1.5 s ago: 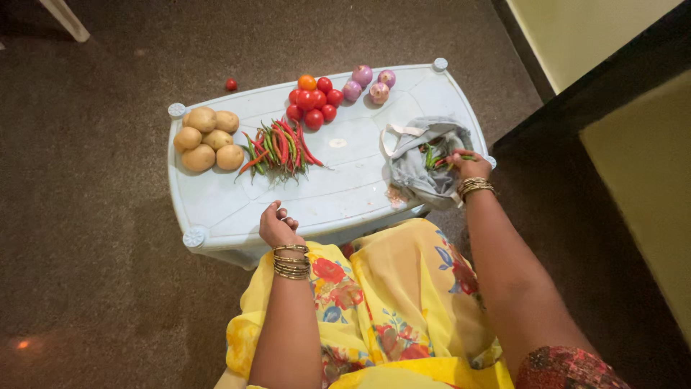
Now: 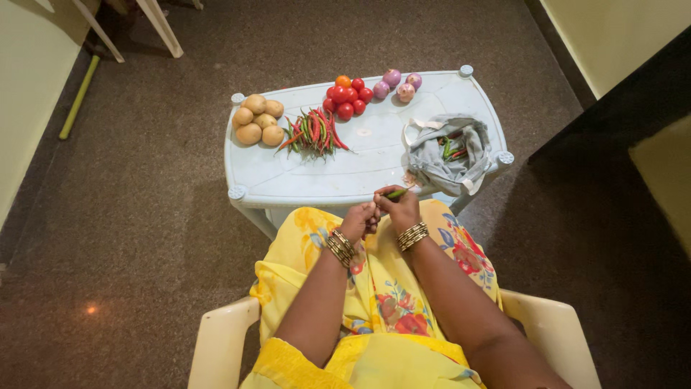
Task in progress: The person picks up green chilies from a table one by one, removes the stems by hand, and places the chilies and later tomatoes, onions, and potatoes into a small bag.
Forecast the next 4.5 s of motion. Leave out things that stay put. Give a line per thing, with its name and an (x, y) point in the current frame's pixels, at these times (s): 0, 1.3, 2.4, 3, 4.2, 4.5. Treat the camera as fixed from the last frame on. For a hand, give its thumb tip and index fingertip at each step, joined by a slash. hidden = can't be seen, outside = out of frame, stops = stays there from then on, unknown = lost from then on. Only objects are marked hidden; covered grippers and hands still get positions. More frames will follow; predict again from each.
bunch of curved green chilies: (395, 194) (372, 190) (386, 187) (390, 193) (380, 199) (379, 201)
left hand: (373, 203)/(376, 216) (356, 191)/(361, 199) (369, 198)/(368, 205) (369, 196)/(374, 205) (366, 190)/(367, 189) (367, 191)/(368, 191)
right hand: (376, 198)/(377, 194) (392, 184)/(422, 165) (377, 198)/(377, 194) (403, 175)/(399, 179) (377, 188)/(377, 187) (374, 190)/(374, 188)

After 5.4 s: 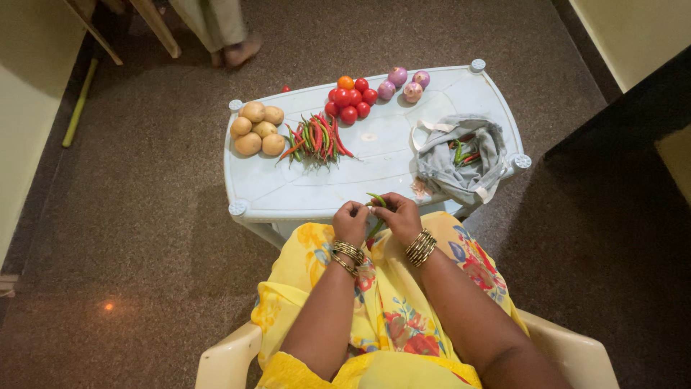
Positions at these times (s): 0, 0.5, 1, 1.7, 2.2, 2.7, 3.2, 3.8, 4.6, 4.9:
bunch of curved green chilies: (377, 213) (379, 213) (400, 198) (385, 208) (385, 202) (386, 202) (385, 198) (387, 200) (394, 197) (396, 199)
left hand: (365, 207)/(364, 211) (361, 206)/(361, 209) (358, 205)/(362, 213) (380, 212)/(380, 207) (379, 212)/(378, 212) (374, 209)/(373, 210) (371, 208)/(368, 210) (372, 208)/(369, 210) (381, 214)/(378, 215) (378, 210)/(375, 211)
right hand: (373, 210)/(373, 202) (373, 212)/(374, 205) (394, 195)/(396, 189) (384, 200)/(384, 191) (383, 202)/(384, 192) (390, 195)/(393, 187) (384, 201)/(387, 193) (386, 198)/(388, 194) (387, 200)/(387, 195) (382, 205)/(382, 202)

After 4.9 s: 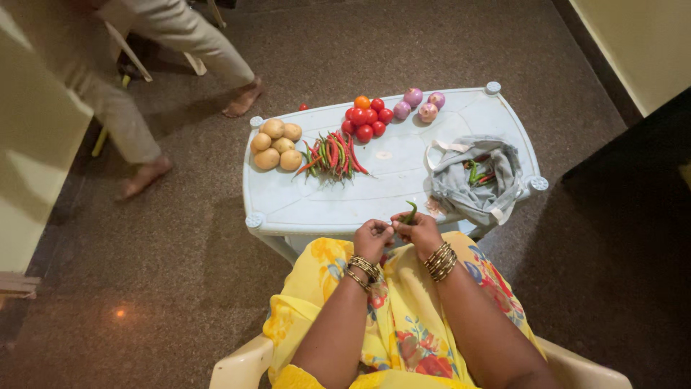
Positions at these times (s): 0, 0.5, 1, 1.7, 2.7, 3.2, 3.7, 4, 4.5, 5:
bunch of curved green chilies: (408, 217) (404, 217) (407, 216) (407, 214) (355, 141) (323, 135) (326, 147) stops
left hand: (390, 228)/(387, 228) (390, 227)/(386, 228) (391, 226)/(389, 225) (389, 223)/(388, 224) (361, 196)/(369, 201) (361, 195)/(367, 201) (363, 196)/(371, 200) (365, 198)/(374, 202) (359, 198)/(366, 204) (350, 207)/(357, 212)
right hand: (394, 223)/(394, 220) (398, 220)/(396, 214) (399, 219)/(397, 212) (398, 220)/(396, 211) (343, 147)/(345, 150) (319, 128)/(321, 122) (301, 164)/(295, 158) (299, 164)/(295, 160) (323, 157)/(316, 154) (485, 187)/(485, 183)

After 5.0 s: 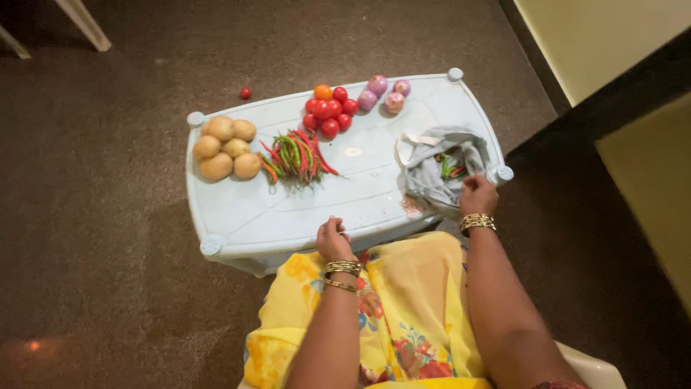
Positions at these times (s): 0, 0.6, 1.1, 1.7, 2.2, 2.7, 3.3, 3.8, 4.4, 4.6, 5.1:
bunch of slim green chilies: hidden (447, 164) (441, 168) (471, 175) (413, 201) (383, 215) (367, 226) (355, 228) (367, 230) stops
left hand: (330, 219)/(339, 223) (332, 219)/(339, 224) (334, 219)/(341, 224) (343, 218)/(350, 223) (376, 227)/(382, 235) (378, 235)/(379, 241) (366, 237)/(368, 244) (355, 239)/(357, 245) (365, 240)/(365, 250) (366, 241)/(365, 251) (365, 239)/(372, 249)
right hand: (467, 184)/(467, 180) (441, 175)/(452, 167) (436, 180)/(440, 176) (471, 180)/(477, 168) (413, 200)/(404, 208) (392, 214)/(381, 216) (373, 234)/(368, 231) (363, 235)/(360, 229) (371, 220)/(366, 218) (366, 228)/(360, 226) (367, 227)/(366, 226)

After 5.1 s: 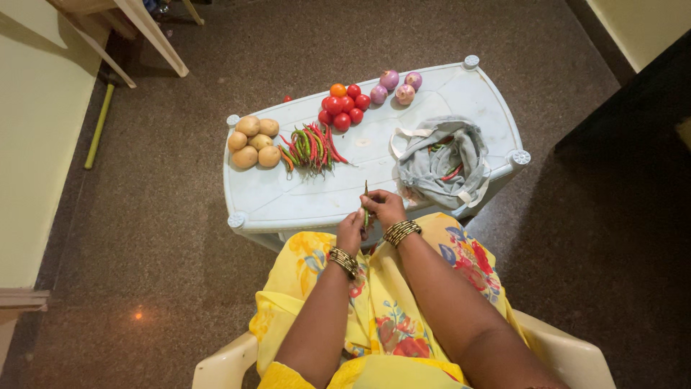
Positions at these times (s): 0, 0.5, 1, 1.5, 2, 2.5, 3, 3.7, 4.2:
bunch of slim green chilies: (366, 207) (367, 202) (377, 207) (363, 208) (362, 209) (364, 210) (369, 204) (365, 187) (373, 185)
left hand: (361, 210)/(369, 220) (364, 211)/(366, 223) (372, 216)/(373, 226) (359, 211)/(365, 222) (356, 207)/(363, 218) (359, 207)/(368, 214) (363, 202)/(367, 213) (361, 190)/(370, 202) (363, 189)/(373, 206)
right hand: (363, 199)/(364, 199) (371, 188)/(372, 186) (383, 188)/(384, 189) (403, 173)/(402, 175) (361, 204)/(357, 202) (362, 202)/(359, 203) (362, 197)/(360, 197) (379, 178)/(377, 176) (372, 179)/(370, 178)

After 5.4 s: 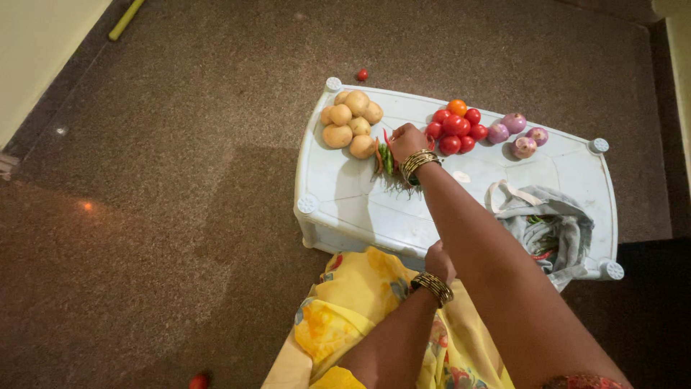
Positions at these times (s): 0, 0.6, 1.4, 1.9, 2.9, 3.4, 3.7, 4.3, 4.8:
grey cloth bag: (543, 231) (543, 231) (518, 238) (552, 234) (543, 244) (542, 241) (545, 244) (557, 248) (557, 248)
small bunch of red and green chilies: hidden hidden hidden hidden hidden (567, 225) (575, 227) (549, 232) (473, 264)
left hand: (454, 237)/(460, 239) (450, 241)/(455, 258) (440, 244)/(444, 261) (438, 245)/(442, 261) (439, 245)/(444, 261) (440, 244)/(445, 260) (440, 243)/(445, 259) (451, 243)/(451, 258) (466, 273)/(471, 278)
right hand: (392, 140)/(397, 139) (553, 238)/(555, 236) (540, 214)/(549, 207) (604, 195)/(593, 199) (567, 233)/(560, 221) (580, 231)/(578, 225) (583, 231)/(588, 232) (553, 232)/(541, 243) (481, 275)/(466, 297)

